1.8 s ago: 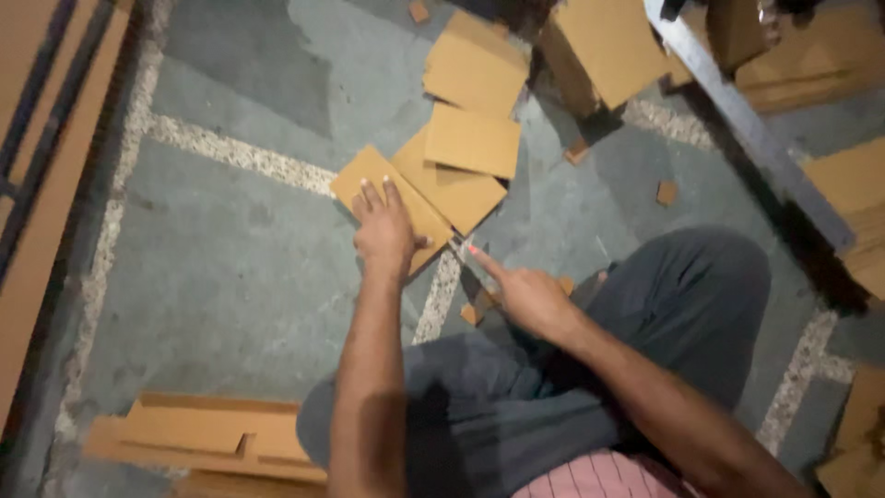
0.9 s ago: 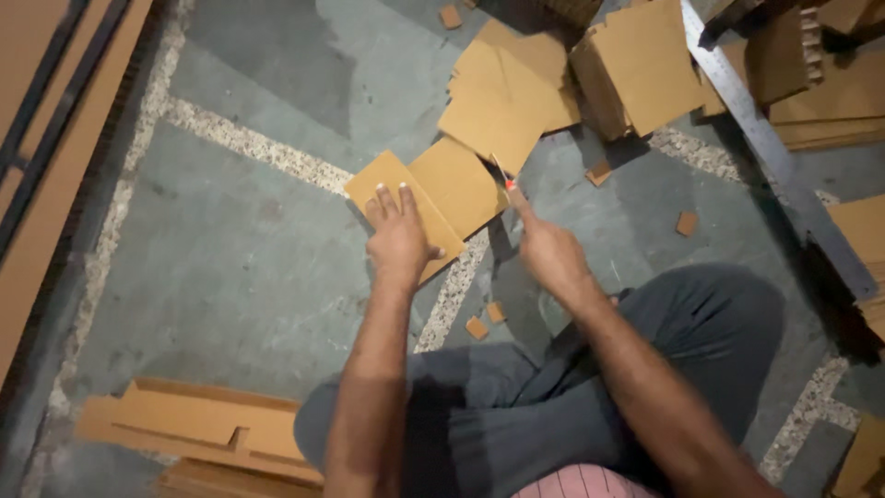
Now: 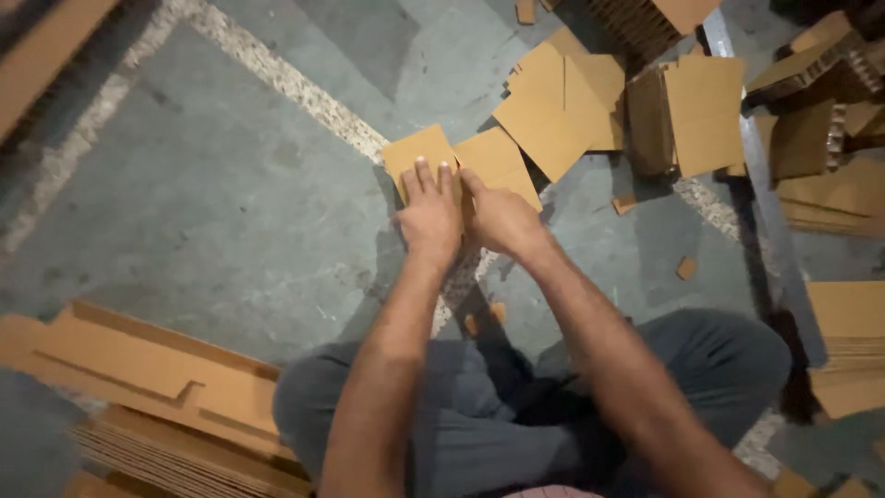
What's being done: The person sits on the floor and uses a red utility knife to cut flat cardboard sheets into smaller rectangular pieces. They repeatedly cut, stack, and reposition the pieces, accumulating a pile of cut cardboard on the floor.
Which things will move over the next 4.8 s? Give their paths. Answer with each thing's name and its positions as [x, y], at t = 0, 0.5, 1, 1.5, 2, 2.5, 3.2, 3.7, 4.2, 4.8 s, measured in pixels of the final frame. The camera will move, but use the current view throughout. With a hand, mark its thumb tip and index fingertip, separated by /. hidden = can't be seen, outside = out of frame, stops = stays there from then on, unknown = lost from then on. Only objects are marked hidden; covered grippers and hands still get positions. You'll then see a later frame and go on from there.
red utility knife: [463, 172] [492, 237] [502, 252] [504, 249] [529, 261] [475, 180] [475, 201] [497, 249] [505, 262] [494, 216]
left hand: [450, 205]/[444, 163] [461, 235]/[442, 155] [462, 237]/[443, 157] [468, 235]/[444, 156] [469, 241]/[442, 159] [458, 223]/[443, 163] [462, 231]/[442, 163] stops
right hand: [474, 212]/[468, 163] [517, 287]/[501, 234] [515, 303]/[504, 248] [515, 301]/[510, 252] [551, 315]/[534, 256] [479, 222]/[477, 178] [496, 242]/[478, 194] [518, 301]/[502, 247] [527, 311]/[510, 260] [517, 258]/[498, 212]

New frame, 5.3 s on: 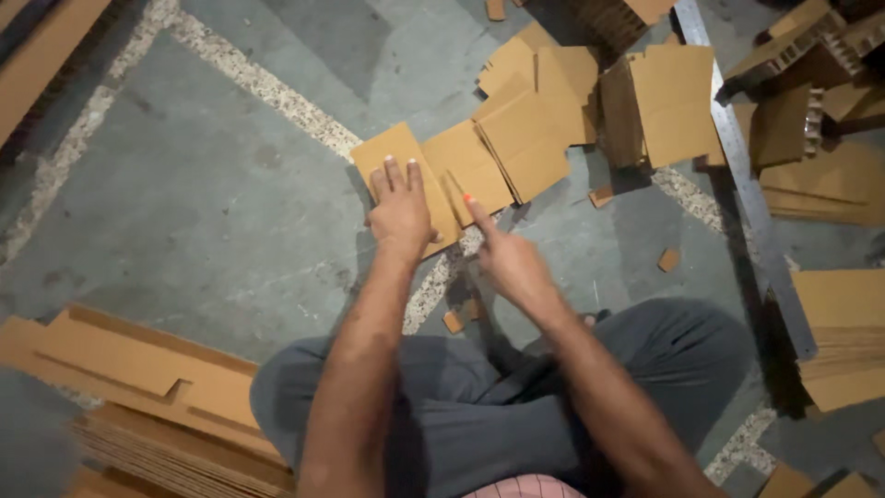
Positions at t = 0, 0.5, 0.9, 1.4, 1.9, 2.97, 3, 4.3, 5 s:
red utility knife: [469, 199] [437, 169] [437, 176] [469, 245] [476, 248] [499, 204] [494, 204] [468, 230] [477, 246]
left hand: [437, 241]/[410, 160] [428, 223]/[414, 163] [433, 213]/[417, 158] [438, 236]/[414, 156] [438, 234]/[415, 157] [439, 239]/[412, 158] [439, 238]/[412, 158] [440, 233]/[415, 153] [441, 231]/[415, 148]
right hand: [487, 248]/[476, 197] [445, 223]/[439, 164] [454, 215]/[440, 172] [489, 292]/[469, 241] [482, 304]/[479, 259] [518, 255]/[504, 201] [513, 255]/[499, 200] [490, 273]/[474, 229] [486, 302]/[482, 257]

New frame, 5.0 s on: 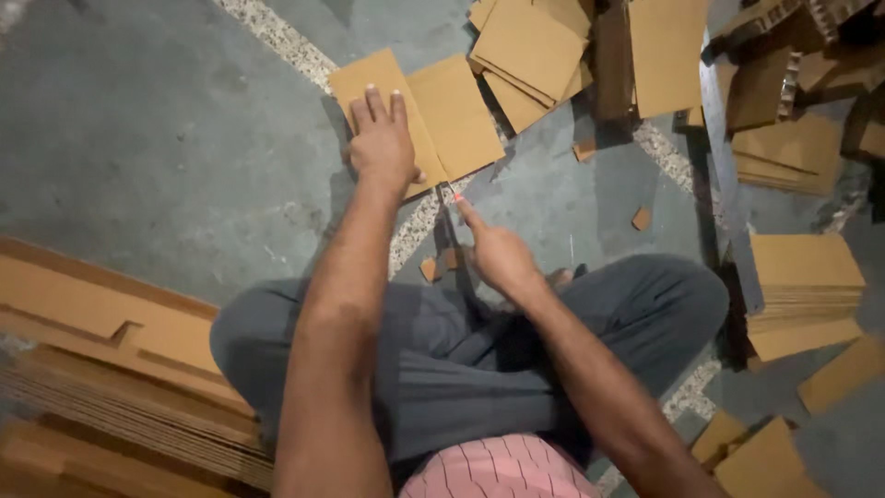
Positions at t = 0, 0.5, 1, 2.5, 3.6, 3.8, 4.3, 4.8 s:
red utility knife: [459, 198] [457, 157] [431, 107] [453, 180] [455, 207] [458, 211] [474, 172] [472, 163]
small cardboard rectangle: [456, 116] [479, 105] [514, 70] stops
small cardboard rectangle: hidden hidden [456, 118] [456, 118] [456, 118] [456, 118] [465, 96] [507, 60]
left hand: [421, 182]/[396, 90] [418, 186]/[393, 94] [418, 181]/[395, 96] [411, 149]/[392, 86] [415, 190]/[390, 111] [421, 190]/[394, 101] [426, 188]/[398, 99] [429, 180]/[406, 92]
right hand: [466, 256]/[463, 210] [484, 204]/[467, 148] [444, 165]/[439, 107] [479, 230]/[461, 181] [469, 250]/[457, 202] [477, 253]/[461, 206] [497, 226]/[477, 169] [491, 201]/[473, 151]

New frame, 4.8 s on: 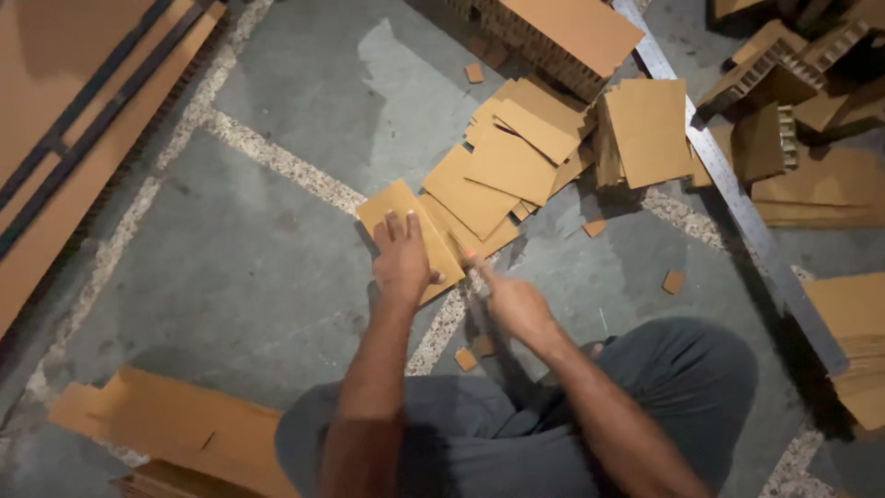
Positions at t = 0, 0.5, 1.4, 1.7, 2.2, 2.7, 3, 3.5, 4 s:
red utility knife: [474, 260] [448, 220] [469, 274] [480, 288] [489, 283] [478, 248] [438, 209] [448, 214] [490, 273]
left hand: [440, 279]/[410, 210] [443, 277]/[412, 208] [444, 282]/[414, 214] [441, 268]/[412, 204] [451, 262]/[416, 193] [446, 269]/[413, 196] [424, 230]/[410, 192] [440, 258]/[413, 197] [451, 254]/[416, 183]
right hand: [497, 292]/[474, 249] [459, 264]/[450, 218] [491, 314]/[471, 272] [498, 317]/[483, 281] [529, 328]/[493, 282] [508, 293]/[484, 241] [449, 261]/[440, 206] [448, 254]/[450, 216] [502, 304]/[486, 270]

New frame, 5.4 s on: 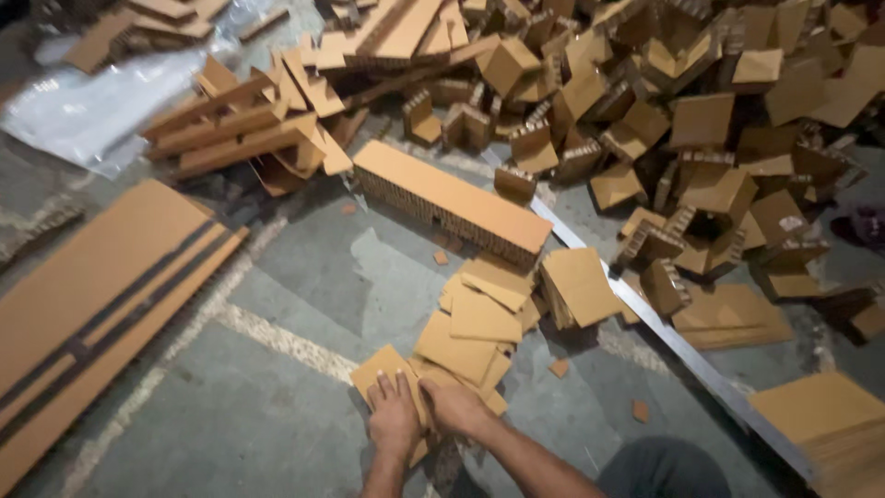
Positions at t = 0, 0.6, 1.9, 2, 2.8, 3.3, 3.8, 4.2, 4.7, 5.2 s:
red utility knife: [423, 383] [480, 449] [413, 379] [411, 377] [441, 375] [464, 409] [495, 425] [531, 448] stops
rectangular cardboard template: [394, 403] [394, 403] [394, 403] [394, 403] [394, 403] [394, 403] [406, 370] [404, 381] [403, 386] [416, 382]
left hand: [417, 410]/[397, 361] [428, 426]/[391, 364] [431, 427]/[399, 364] [429, 424]/[399, 362] [429, 422]/[395, 363] [427, 405]/[398, 350] [425, 406]/[378, 379] [396, 405]/[384, 398] [387, 404]/[378, 405] [397, 409]/[390, 405]
right hand: [428, 396]/[426, 379] [509, 492]/[480, 443] [433, 419]/[420, 366] [433, 420]/[420, 369] [461, 409]/[440, 372] [464, 428]/[449, 399] [522, 436]/[506, 410] [450, 419]/[448, 391] [432, 435]/[434, 387] [434, 425]/[442, 380]

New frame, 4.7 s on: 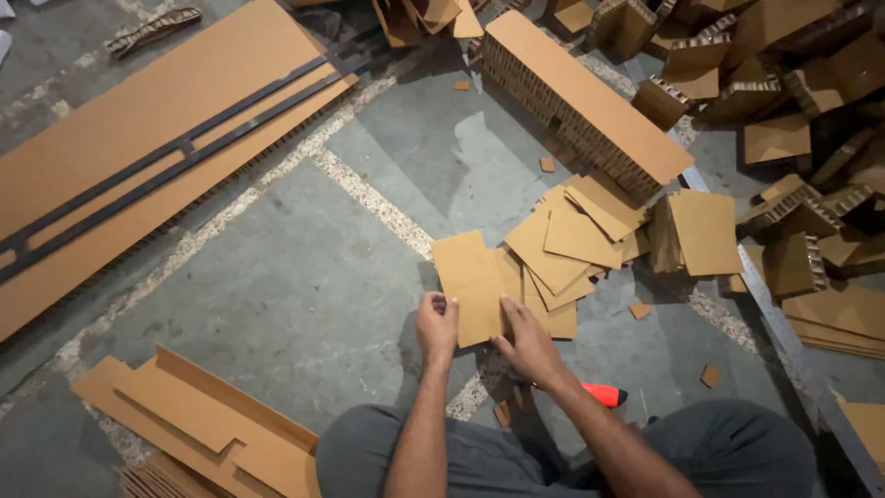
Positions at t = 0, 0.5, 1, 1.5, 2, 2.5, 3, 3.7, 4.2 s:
rectangular cardboard template: [470, 288] [482, 288] [369, 281] [357, 300] stops
stack of cardboard sheets: [499, 288] [499, 288] [489, 282] [489, 284] [486, 297] [488, 288] [535, 327] [538, 392] [559, 418]
left hand: [454, 297]/[445, 296] [467, 302]/[460, 297] [366, 297]/[344, 297] [478, 306]/[439, 286] [475, 309]/[437, 289] [465, 292]/[436, 265] [541, 355]/[487, 311] [525, 388]/[479, 335] [511, 421]/[487, 353]
right hand: [493, 336]/[506, 295] [496, 329]/[516, 291] [510, 307]/[519, 279] [516, 275]/[521, 253] [511, 274]/[532, 248] [525, 269]/[532, 249] [573, 336]/[562, 331] [635, 393]/[597, 354] [668, 441]/[668, 414]

